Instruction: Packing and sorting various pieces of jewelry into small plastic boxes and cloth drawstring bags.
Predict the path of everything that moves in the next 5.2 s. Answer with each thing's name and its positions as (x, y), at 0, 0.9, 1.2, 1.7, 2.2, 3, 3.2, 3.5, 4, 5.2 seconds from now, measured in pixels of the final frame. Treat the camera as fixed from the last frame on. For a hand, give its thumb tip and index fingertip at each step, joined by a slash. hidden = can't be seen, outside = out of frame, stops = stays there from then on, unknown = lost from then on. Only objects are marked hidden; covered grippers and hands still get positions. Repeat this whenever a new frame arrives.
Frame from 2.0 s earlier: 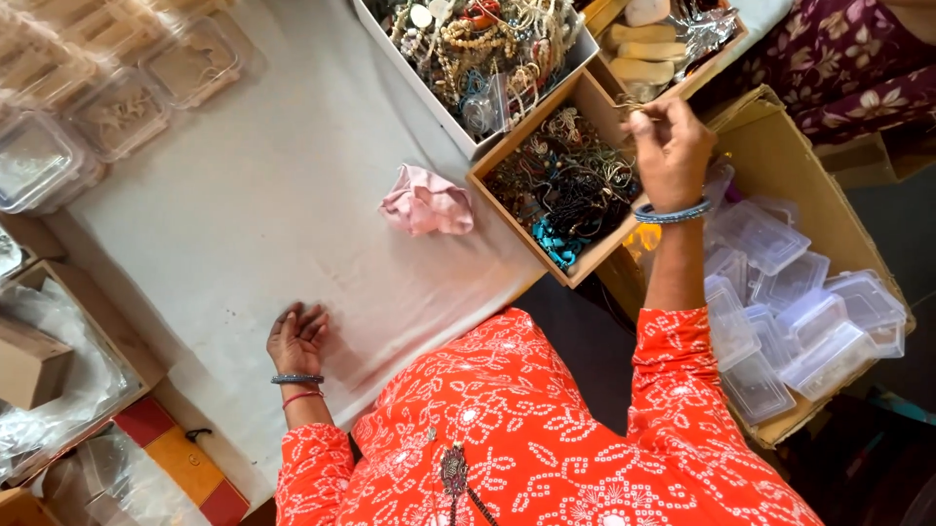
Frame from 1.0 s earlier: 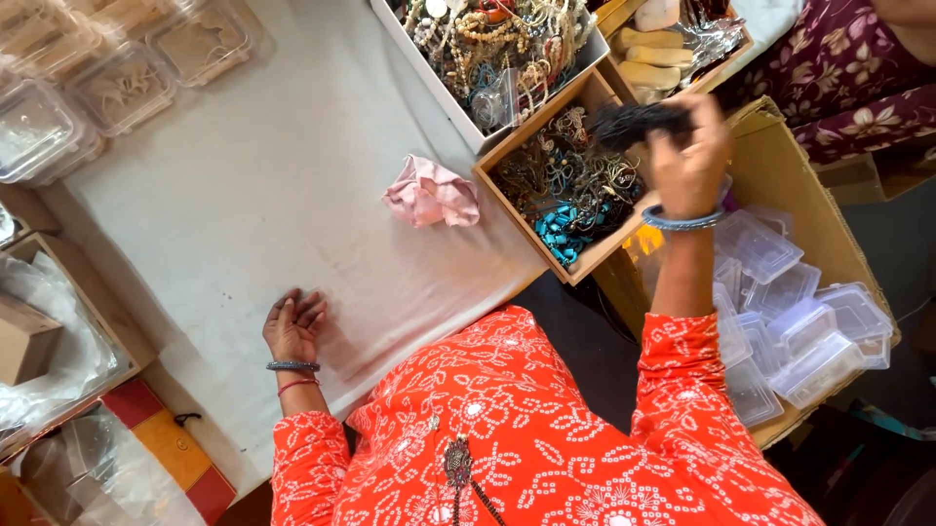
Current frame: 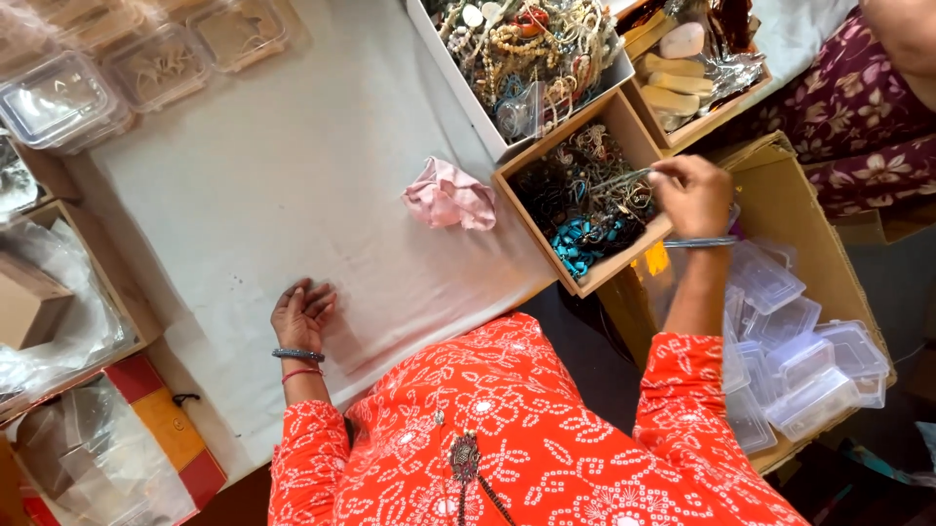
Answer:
pink cloth: (449, 197) (449, 197) (439, 194) (446, 166) (360, 177) (359, 203) (359, 244) (392, 148) (429, 140) (438, 178)
thin dark beaded necklace: (620, 180) (374, 254) (328, 218) (324, 202) (334, 240) (339, 246) (352, 212) (345, 234) (353, 228) (334, 211)
left hand: (298, 288)/(306, 281) (279, 287)/(299, 282) (280, 293)/(275, 289) (360, 267)/(326, 243) (357, 314)/(336, 285) (362, 309)/(329, 279) (365, 310)/(338, 289) (361, 309)/(330, 280) (356, 302)/(334, 278) (317, 284)/(303, 269)
right hand: (651, 175)/(655, 165) (418, 209)/(413, 201) (412, 184)/(411, 156) (438, 190)/(425, 166) (352, 179)/(335, 169) (359, 211)/(339, 207) (362, 242)/(332, 241) (386, 166)/(364, 155) (421, 160)/(404, 147) (418, 212)/(418, 191)

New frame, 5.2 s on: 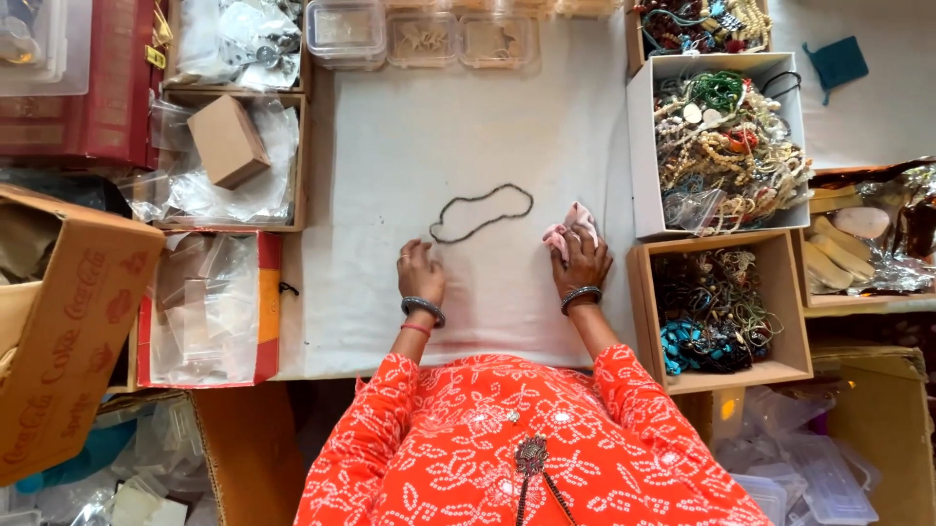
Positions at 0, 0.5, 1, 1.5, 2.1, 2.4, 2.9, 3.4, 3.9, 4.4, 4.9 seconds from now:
pink cloth: (570, 229) (457, 247) (440, 233) (498, 199) (522, 194) (475, 224) (451, 239) (564, 214) (570, 216) (567, 217) (471, 234)
thin dark beaded necklace: (481, 212) (481, 211) (484, 208) (470, 236) (472, 234) (476, 227) (493, 215) (496, 215) (513, 207) (518, 169) (493, 204)
left hand: (435, 262)/(430, 245) (453, 285)/(448, 259) (450, 285)/(447, 260) (450, 286)/(447, 259) (449, 285)/(445, 259) (447, 285)/(445, 259) (448, 285)/(446, 265) (461, 243)/(458, 236) (489, 221)/(492, 209) (495, 207)/(495, 196) (461, 292)/(463, 273)
right hand: (553, 246)/(563, 229) (468, 261)/(457, 250) (438, 248)/(428, 234) (495, 211)/(483, 208) (518, 206)/(506, 202) (480, 239)/(464, 222) (449, 258)/(440, 243) (555, 238)/(561, 214) (548, 240)/(560, 216) (549, 242)/(557, 217) (471, 247)/(458, 234)

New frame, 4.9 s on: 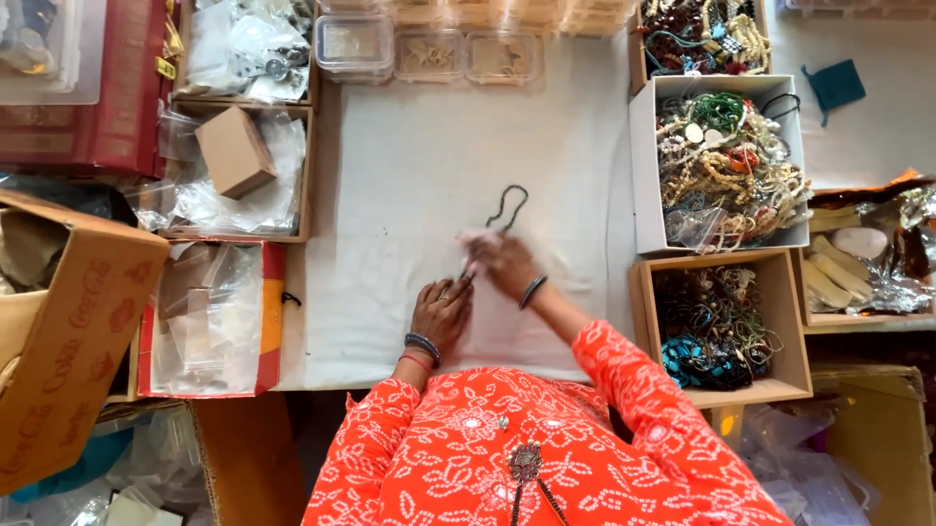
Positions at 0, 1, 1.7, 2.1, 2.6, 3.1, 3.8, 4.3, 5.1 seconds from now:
pink cloth: (478, 248) (473, 257) (483, 252) (573, 221) (579, 238) (538, 222) (541, 234) (519, 240) (518, 250)
thin dark beaded necklace: (500, 219) (512, 223) (517, 226) (506, 241) (529, 225) (521, 247) (501, 230) (487, 274) (498, 254)
left hand: (467, 306)/(470, 288) (469, 305)/(469, 289) (468, 306)/(469, 288) (465, 287)/(462, 278) (502, 242)/(502, 231) (523, 222)/(519, 219) (495, 209)/(501, 214) (509, 231)/(509, 220) (494, 258)/(503, 212)
right hand: (478, 262)/(466, 248) (476, 271)/(467, 259) (478, 269)/(467, 255) (567, 241)/(565, 222) (561, 256)/(567, 242) (533, 246)/(532, 205) (552, 247)/(560, 197) (512, 250)/(516, 224) (515, 262)/(512, 236)

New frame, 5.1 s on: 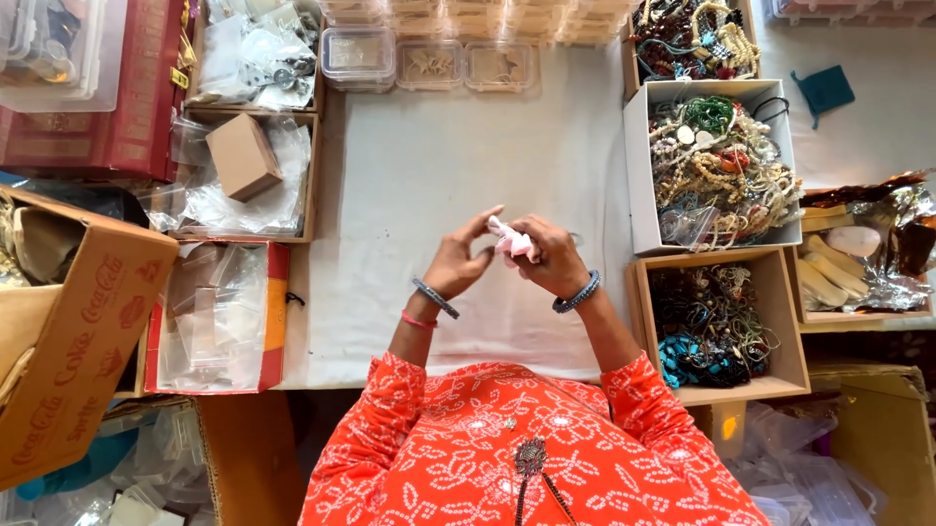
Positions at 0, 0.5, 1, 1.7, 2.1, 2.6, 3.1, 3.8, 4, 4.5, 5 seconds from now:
pink cloth: (513, 241) (527, 237) (549, 228) (520, 239) (532, 229) (495, 254) (501, 249) (544, 246) (562, 245) (574, 253) (574, 253)
thin dark beaded necklace: (494, 245) (482, 250) (493, 226) (497, 242) (486, 233) (479, 254) (475, 253) (491, 244) (489, 234) (463, 235) (472, 248)
left hand: (491, 250)/(499, 205) (508, 247)/(517, 205) (448, 208)/(449, 181) (500, 241)/(508, 228) (456, 221)/(459, 201) (494, 255)/(498, 210) (481, 246)/(486, 244) (451, 225)/(462, 225) (455, 229)/(466, 229) (457, 233)/(468, 234) (424, 234)/(435, 236)
right hand: (511, 253)/(507, 227) (523, 249)/(526, 228) (541, 234)/(546, 215) (519, 247)/(517, 221) (532, 240)/(534, 215) (495, 255)/(492, 232) (500, 256)/(497, 225) (534, 245)/(535, 233) (561, 232)/(564, 225) (481, 254)/(478, 219) (511, 241)/(511, 235)

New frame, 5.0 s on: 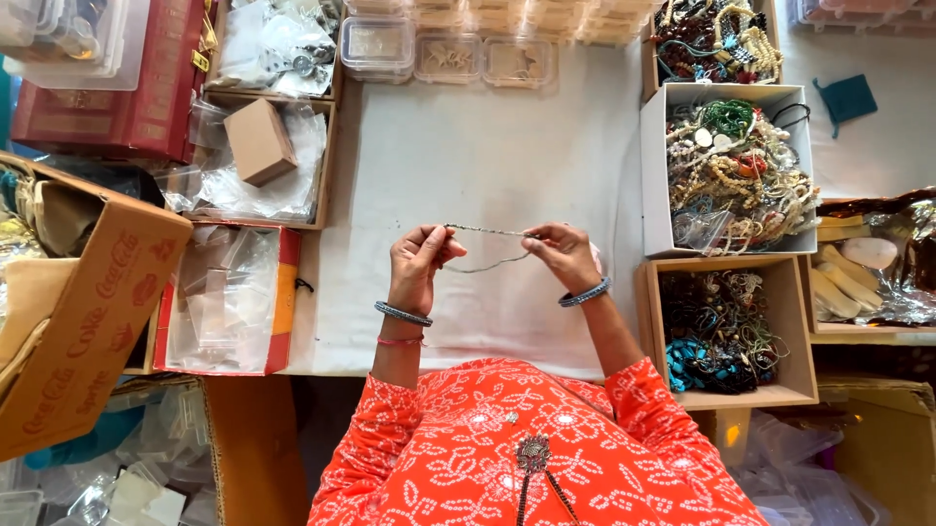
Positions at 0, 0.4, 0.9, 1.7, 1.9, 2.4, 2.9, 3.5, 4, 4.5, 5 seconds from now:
thin dark beaded necklace: (486, 247) (485, 248) (504, 237) (500, 239) (510, 242) (477, 234) (490, 246) (499, 248) (485, 243) (497, 252) (490, 249)
left hand: (439, 230)/(449, 233) (462, 230)/(479, 219) (494, 247)/(503, 248) (489, 241)/(498, 230) (504, 254)/(508, 253) (450, 222)/(466, 216) (492, 252)/(488, 237) (477, 248)/(482, 255) (469, 235)/(481, 232) (495, 253)/(498, 258) (475, 240)/(483, 239)
right hand: (525, 241)/(525, 235) (506, 254)/(507, 243) (511, 227)/(512, 217) (511, 247)/(509, 235) (515, 239)/(513, 227) (511, 262)/(510, 256) (512, 246)/(513, 234) (530, 231)/(531, 226) (506, 266)/(507, 256) (515, 252)/(509, 231) (511, 268)/(514, 255)

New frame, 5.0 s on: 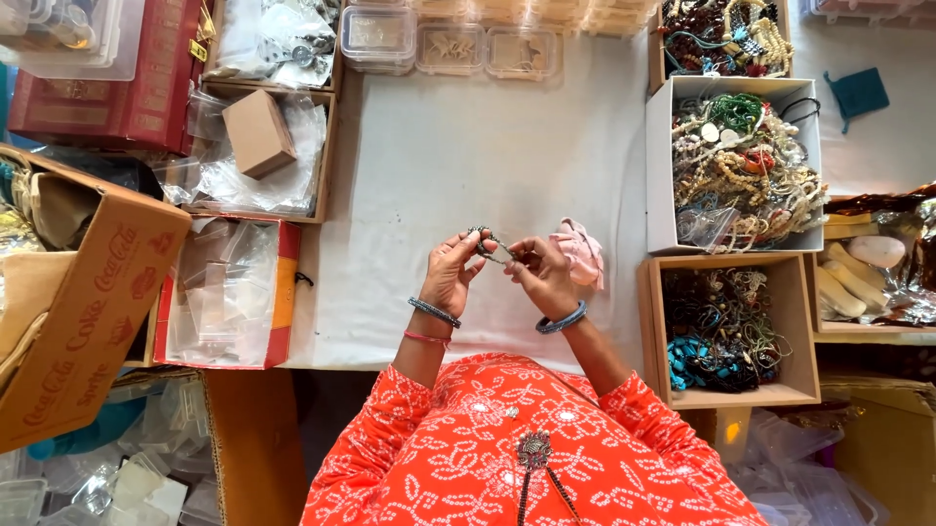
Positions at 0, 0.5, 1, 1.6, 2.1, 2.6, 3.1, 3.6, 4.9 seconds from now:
thin dark beaded necklace: (488, 244) (493, 245) (497, 253) (496, 248) (514, 196) (520, 191) (521, 175) stops
small clear plastic bag: hidden hidden hidden hidden hidden hidden hidden (233, 266) (250, 223)
left hand: (473, 235)/(481, 234) (503, 259)/(500, 247) (496, 260)/(501, 253) (495, 248)/(496, 245) (507, 196)/(511, 188) (512, 211)/(510, 191) (445, 249)/(443, 240) (271, 309)/(248, 296) (224, 232)/(221, 239)
right hand: (510, 263)/(512, 251) (510, 255)/(504, 236) (508, 268)/(502, 229) (504, 254)/(501, 237) (521, 194)/(518, 183) (538, 191)/(532, 173) (548, 220)/(549, 202) (551, 243)/(570, 222) (571, 252)/(592, 232)

